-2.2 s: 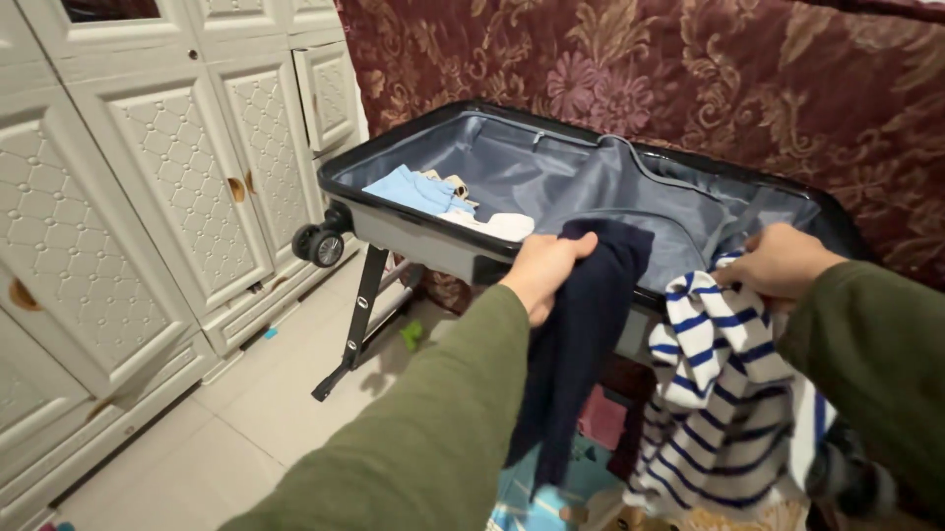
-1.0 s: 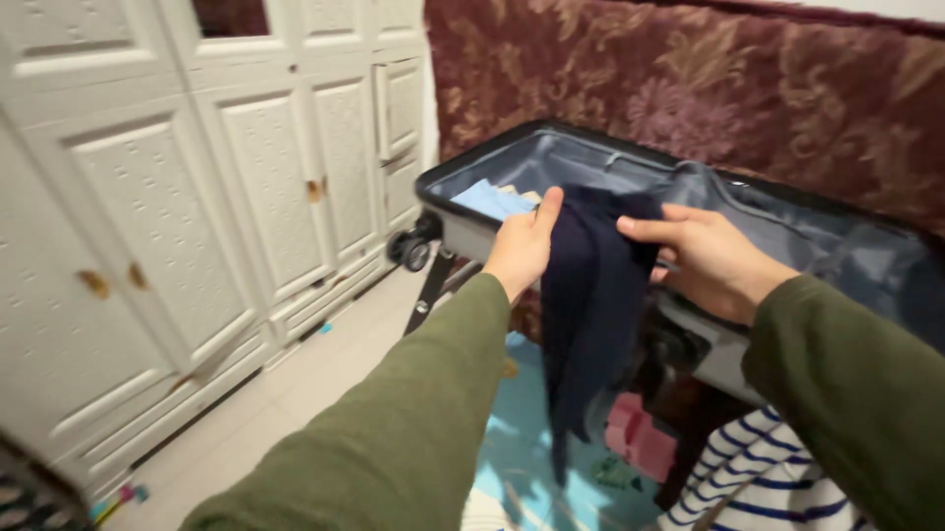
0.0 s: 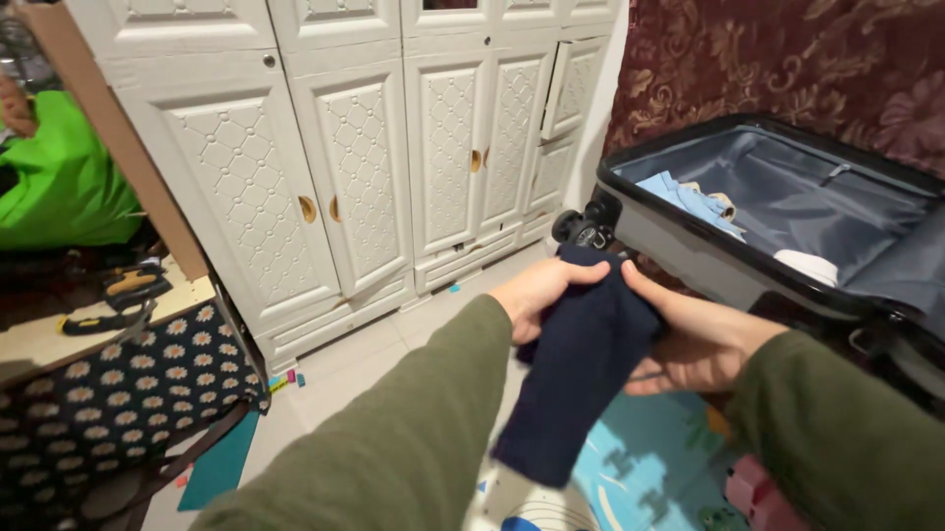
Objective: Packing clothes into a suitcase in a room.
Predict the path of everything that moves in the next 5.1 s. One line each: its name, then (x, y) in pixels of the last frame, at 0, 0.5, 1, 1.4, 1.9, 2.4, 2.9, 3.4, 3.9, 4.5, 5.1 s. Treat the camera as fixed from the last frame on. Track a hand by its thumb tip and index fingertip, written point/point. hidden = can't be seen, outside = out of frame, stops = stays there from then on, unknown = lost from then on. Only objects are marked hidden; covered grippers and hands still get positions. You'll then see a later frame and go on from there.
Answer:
navy blue pants: (583, 354) (528, 250) (528, 255) (539, 169) (562, 150) (621, 226) (625, 245) (626, 249) (621, 243) (615, 219) (621, 223)
left hand: (604, 269)/(614, 285) (527, 195)/(516, 192) (541, 182)/(541, 175) (465, 206)/(490, 283) (490, 116)/(502, 121) (574, 193)/(561, 174) (597, 227)/(593, 220) (609, 219)/(595, 215) (588, 201)/(576, 202) (597, 228)/(587, 223) (606, 206)/(593, 209)
right hand: (626, 273)/(605, 314) (569, 223)/(573, 213) (548, 223)/(555, 224) (581, 127)/(571, 135) (634, 124)/(629, 127) (672, 235)/(677, 241) (663, 255)/(669, 256) (670, 248)/(678, 250) (665, 257)/(691, 252) (612, 246)/(618, 240) (650, 202)/(659, 209)

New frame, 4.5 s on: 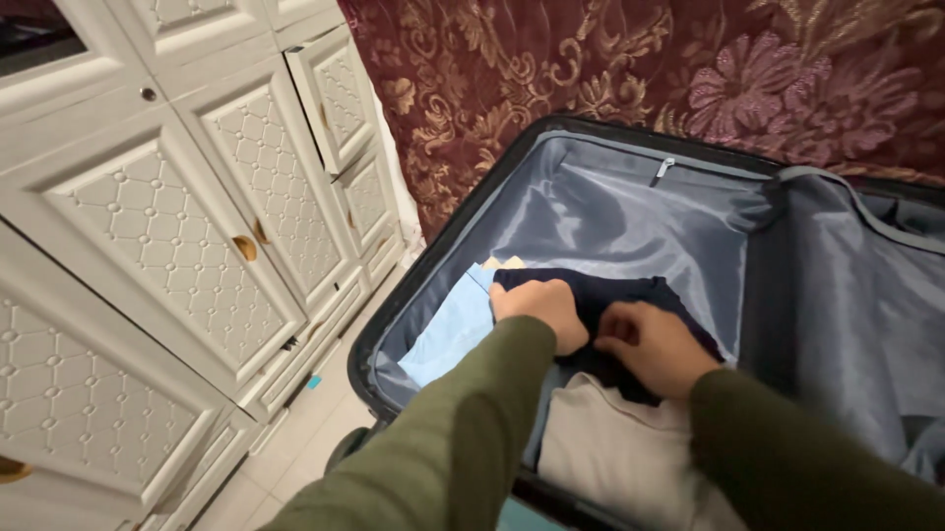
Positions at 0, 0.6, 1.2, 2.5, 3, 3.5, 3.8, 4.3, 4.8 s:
navy blue pants: (598, 313) (607, 317) (563, 327) (543, 292) (625, 231) (631, 349) (638, 340) (552, 317) (552, 317)
white and blue striped shirt: hidden hidden hidden hidden hidden hidden hidden (916, 427) outside
left hand: (573, 332)/(555, 317) (578, 285)/(558, 281) (552, 270)/(541, 262) (526, 262)/(501, 271) (590, 209)/(594, 216) (627, 266)/(601, 304) (655, 298)/(617, 296) (848, 326)/(816, 310) outside/(880, 387)
right hand: (600, 348)/(606, 331) (646, 277)/(661, 282) (588, 312)/(580, 292) (577, 301)/(579, 319) (638, 230)/(614, 247) (677, 347)/(636, 319) (658, 320)/(672, 308) (858, 320)/(877, 299) outside

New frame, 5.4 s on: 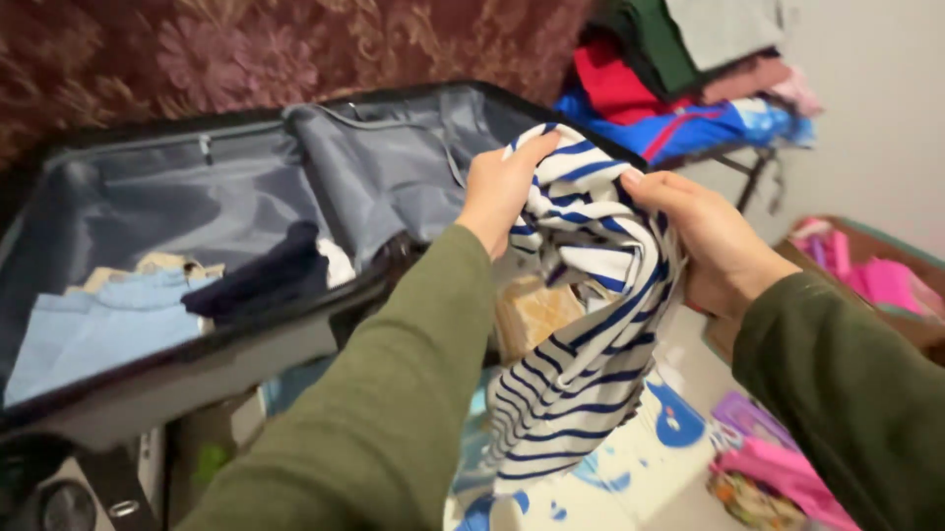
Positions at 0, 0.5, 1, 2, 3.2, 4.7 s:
white and blue striped shirt: (583, 295) outside (628, 509) (537, 457) (144, 48) (192, 299)
left hand: (548, 143)/(554, 155) (570, 309)/(586, 323) (515, 328)/(524, 326) (449, 283)/(471, 284) (53, 35)/(55, 14) (75, 293)/(107, 308)
right hand: (631, 175)/(620, 192) (781, 390)/(729, 381) (845, 429)/(820, 426) (520, 363)/(492, 348) (228, 35)/outside (288, 259)/(303, 264)

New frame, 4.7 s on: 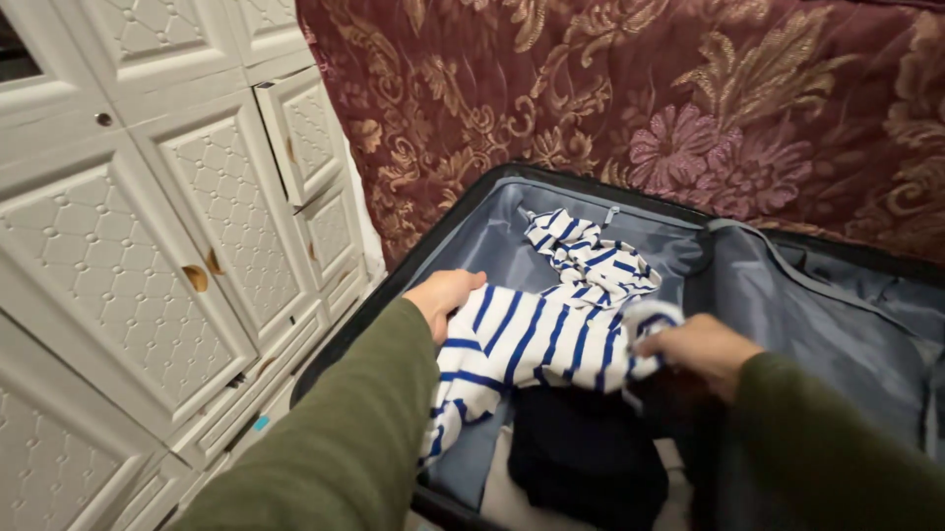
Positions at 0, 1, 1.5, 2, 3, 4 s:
white and blue striped shirt: (546, 332) (581, 353) (587, 321) (566, 312) (579, 336) (592, 326)
left hand: (489, 279)/(495, 296) (496, 308)/(456, 306) (476, 371)/(470, 372) (506, 328)/(510, 334) (543, 338)/(498, 338) (511, 309)/(538, 306)
right hand: (640, 348)/(650, 360) (743, 374)/(788, 329) (462, 427)/(463, 394) (555, 327)/(551, 327) (671, 338)/(675, 335) (673, 389)/(681, 360)

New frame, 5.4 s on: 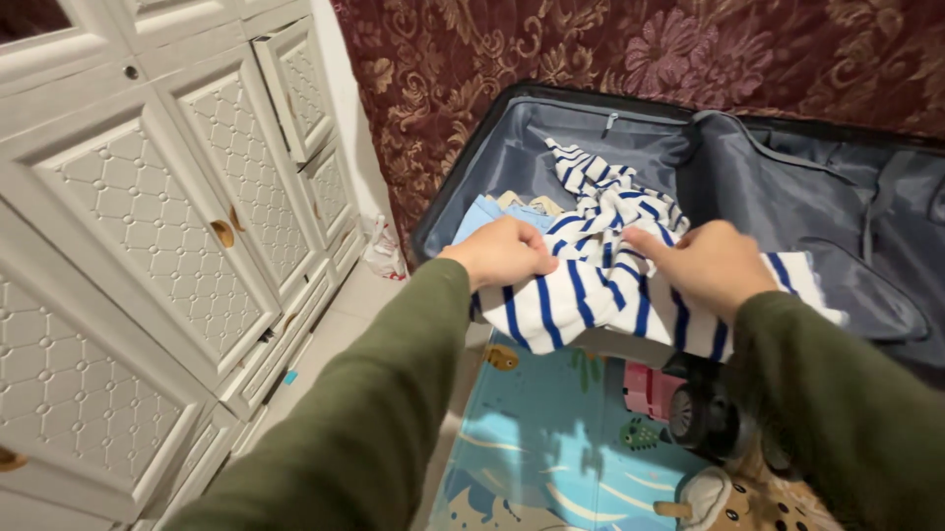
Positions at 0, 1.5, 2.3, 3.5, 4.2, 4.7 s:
white and blue striped shirt: (605, 280) (615, 289) (554, 282) (554, 244) (540, 249) (549, 262)
left hand: (556, 266)/(543, 268) (560, 245)/(546, 242) (479, 185)/(461, 186) (507, 158)/(502, 151) (459, 172)/(477, 174) (480, 163)/(465, 174)
right hand: (641, 241)/(680, 264) (694, 231)/(691, 220) (612, 245)/(630, 224) (541, 172)/(518, 136) (559, 193)/(568, 200) (589, 219)/(588, 201)

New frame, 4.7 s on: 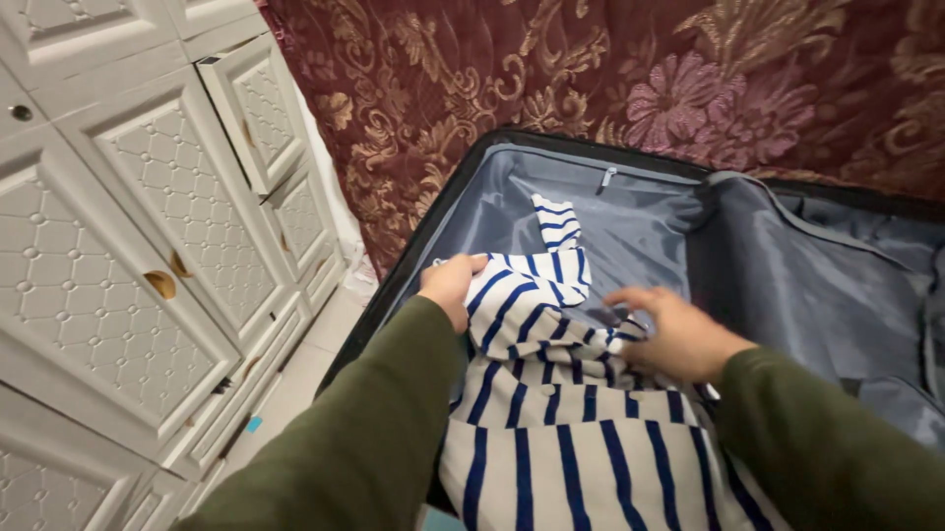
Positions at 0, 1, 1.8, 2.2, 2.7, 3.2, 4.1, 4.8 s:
white and blue striped shirt: (569, 391) (573, 403) (583, 378) (560, 396) (540, 395) (549, 403) (594, 406) (626, 390)
left hand: (483, 257)/(466, 262) (484, 265)/(454, 242) (470, 281)/(474, 286) (475, 273)/(492, 280) (463, 276)/(492, 276) (429, 344)/(428, 359) (512, 265)/(498, 252) (461, 286)/(460, 266)
right hand: (622, 341)/(621, 312) (642, 356)/(633, 314) (690, 319)/(705, 286) (540, 373)/(579, 352) (531, 369)/(564, 323) (684, 352)/(676, 329) (679, 328)/(686, 313) (823, 400)/(844, 386)

